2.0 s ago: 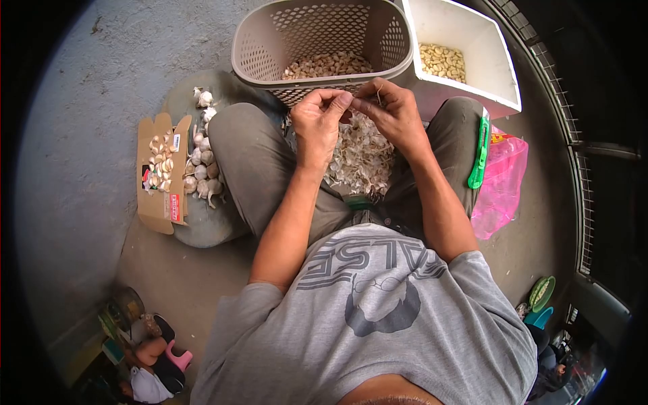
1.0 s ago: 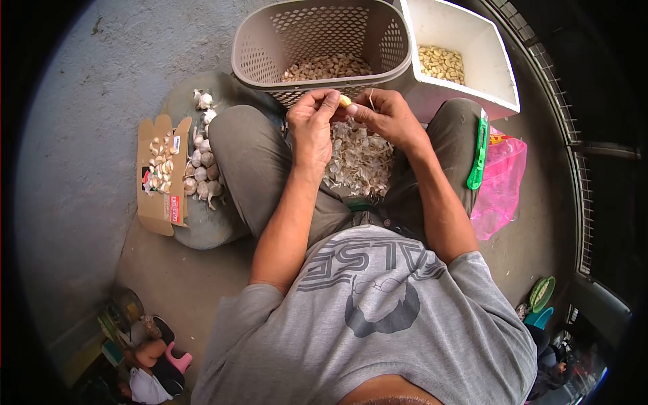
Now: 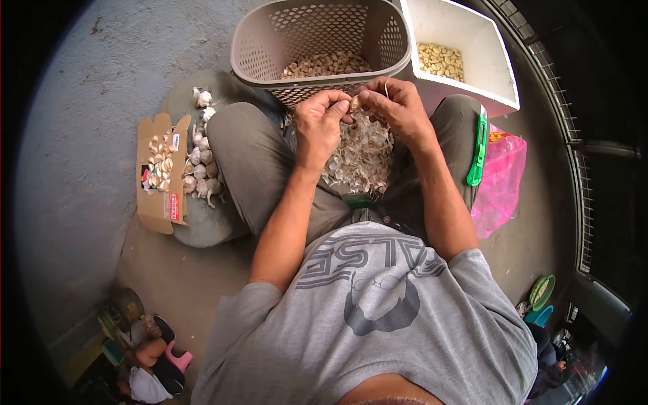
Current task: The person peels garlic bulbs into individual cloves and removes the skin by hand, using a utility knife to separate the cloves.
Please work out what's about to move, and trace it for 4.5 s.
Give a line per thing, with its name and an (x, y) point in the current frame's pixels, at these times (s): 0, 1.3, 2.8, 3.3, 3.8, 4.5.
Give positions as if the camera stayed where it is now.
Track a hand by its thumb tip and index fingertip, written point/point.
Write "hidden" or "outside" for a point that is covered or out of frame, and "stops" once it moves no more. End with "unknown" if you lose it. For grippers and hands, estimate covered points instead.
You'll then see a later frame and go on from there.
garlic bulb: (355, 102) (354, 97) (364, 103) (352, 99) (336, 96) (337, 101)
left hand: (349, 101)/(352, 97) (344, 97)/(346, 100) (358, 99)/(365, 99) (357, 98)/(364, 98) (328, 88)/(336, 83) (331, 90)/(339, 91)
right hand: (362, 91)/(358, 93) (359, 103)/(355, 94) (375, 72)/(354, 78) (352, 85)/(358, 78) (361, 93)/(353, 82) (346, 96)/(351, 97)

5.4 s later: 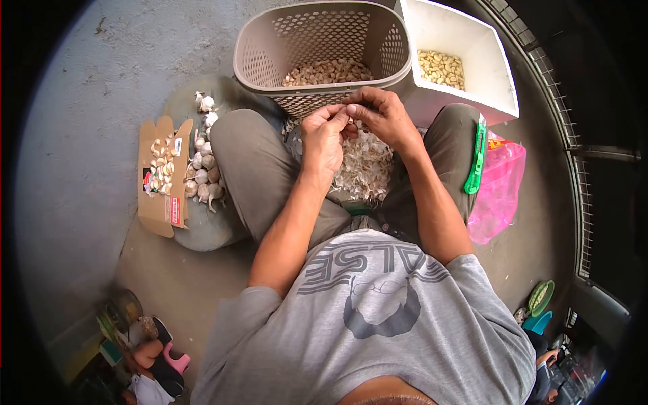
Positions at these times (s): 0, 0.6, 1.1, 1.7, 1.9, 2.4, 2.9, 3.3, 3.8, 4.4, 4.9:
garlic bulb: (347, 111) (361, 128) (335, 117) (359, 56) (361, 64) (365, 59) (360, 66) (360, 68) (370, 64) (360, 57) (357, 58)
left hand: (345, 111)/(350, 107) (348, 103)/(353, 115) (317, 91)/(349, 101) (356, 54)/(359, 63) (362, 60)/(363, 65) (369, 57)/(371, 53) (360, 55)/(359, 62) (360, 57)/(358, 64) (363, 46)/(369, 55) (361, 42)/(362, 53) (346, 42)/(359, 50)
right hand: (348, 106)/(346, 101) (360, 120)/(368, 126) (334, 115)/(337, 114) (366, 49)/(362, 49) (367, 61)/(363, 61) (375, 47)/(365, 60) (366, 57)/(365, 66) (365, 60)/(363, 65) (355, 67)/(371, 57) (366, 43)/(371, 54) (349, 55)/(368, 57)

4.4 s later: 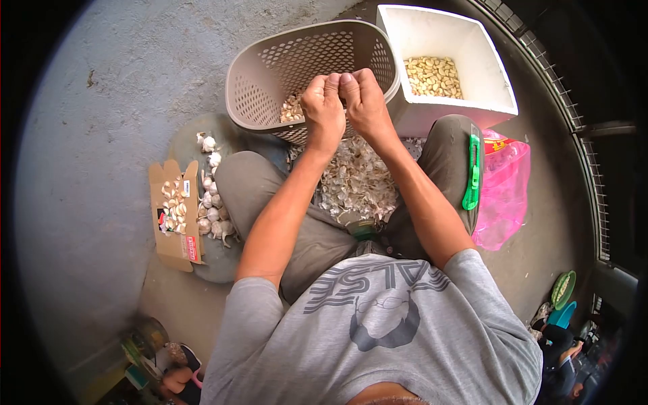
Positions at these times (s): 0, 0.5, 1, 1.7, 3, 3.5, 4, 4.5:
garlic bulb: (340, 89) (336, 91) (347, 89) (357, 88) (328, 83) (300, 76) (314, 80) (332, 81)
left hand: (337, 74)/(342, 84) (324, 76)/(338, 82) (339, 75)/(344, 83) (361, 92)/(353, 83) (307, 69)/(331, 83) (283, 64)/(306, 73) (296, 63)/(316, 78) (324, 66)/(333, 80)
right hand: (343, 74)/(352, 83) (327, 92)/(347, 90) (362, 75)/(345, 76) (367, 72)/(355, 81) (354, 72)/(343, 79) (327, 56)/(326, 53) (320, 89)/(325, 75) (330, 86)/(340, 82)

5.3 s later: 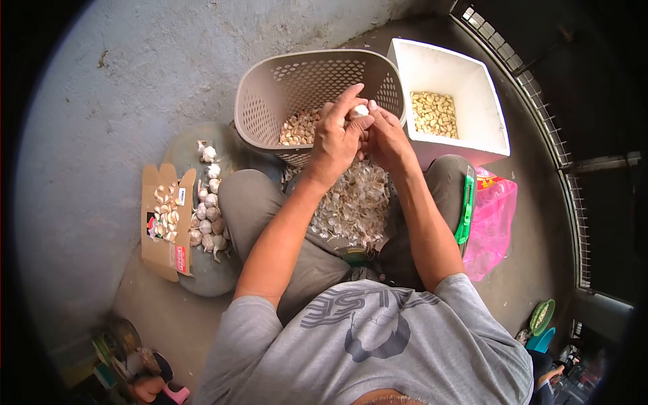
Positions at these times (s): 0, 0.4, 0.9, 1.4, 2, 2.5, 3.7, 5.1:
green utility knife: (466, 208) (466, 208) (466, 208) (466, 208) (466, 208) (466, 208) (466, 208) (342, 102)
garlic bulb: (359, 112) (360, 110) (367, 109) (362, 115) (364, 115) (364, 121) (357, 125) (316, 96)
left hand: (369, 118)/(357, 85) (362, 111)/(357, 98) (362, 114)/(363, 106) (354, 107)/(352, 108) (362, 112)/(360, 118) (365, 116)/(368, 119) (351, 116)/(361, 119) (315, 94)/(319, 88)
right hand: (368, 102)/(358, 116) (372, 103)/(357, 97) (382, 96)/(366, 106) (376, 98)/(354, 118) (369, 116)/(360, 100) (365, 122)/(362, 98) (361, 123)/(363, 122) (345, 113)/(334, 92)

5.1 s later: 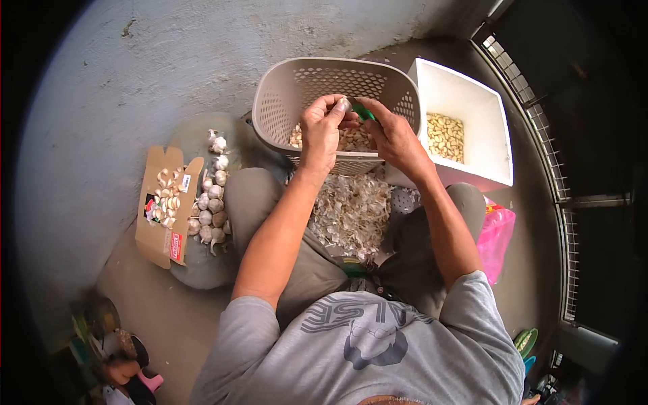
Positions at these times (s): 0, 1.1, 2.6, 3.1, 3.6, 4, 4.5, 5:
green utility knife: (367, 114) (398, 149) (396, 136) (403, 131) (380, 126) (396, 130) stops
garlic bulb: (343, 104) (359, 113) (373, 119) (375, 120) (359, 119) (369, 126) stops
left hand: (343, 102)/(346, 97) (354, 109)/(362, 106) (369, 111)/(378, 117) (369, 115)/(374, 121) (358, 113)/(364, 118) (366, 115)/(376, 119) (366, 115)/(376, 118) (361, 113)/(371, 115)
right hand: (369, 126)/(362, 104) (387, 135)/(374, 117) (373, 120)/(371, 125) (387, 115)/(381, 118) (363, 131)/(370, 127) (373, 123)/(374, 123) (378, 121)/(382, 126) (377, 117)/(380, 124)

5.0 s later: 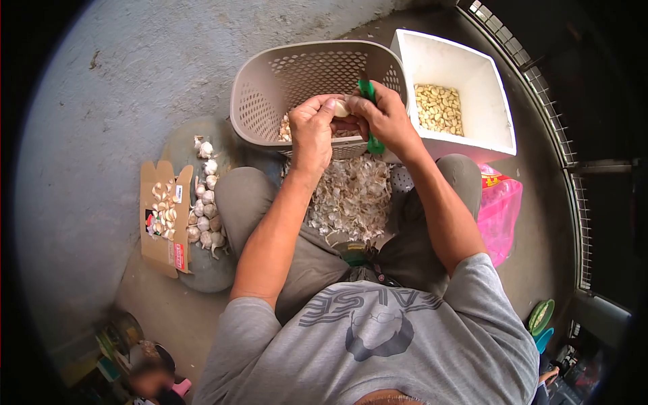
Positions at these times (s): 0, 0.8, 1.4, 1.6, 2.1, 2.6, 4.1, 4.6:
left hand: (333, 98)/(345, 98) (336, 99)/(345, 100) (320, 93)/(329, 96) (325, 93)/(333, 97) (333, 98)/(337, 100) (331, 97)/(334, 96) (343, 102)/(343, 101) (330, 100)/(334, 98)
right hand: (350, 99)/(356, 106) (346, 113)/(347, 104) (351, 97)/(357, 90) (345, 105)/(347, 91) (347, 110)/(347, 108) (346, 109)/(350, 113) (355, 100)/(360, 102) (345, 101)/(344, 110)

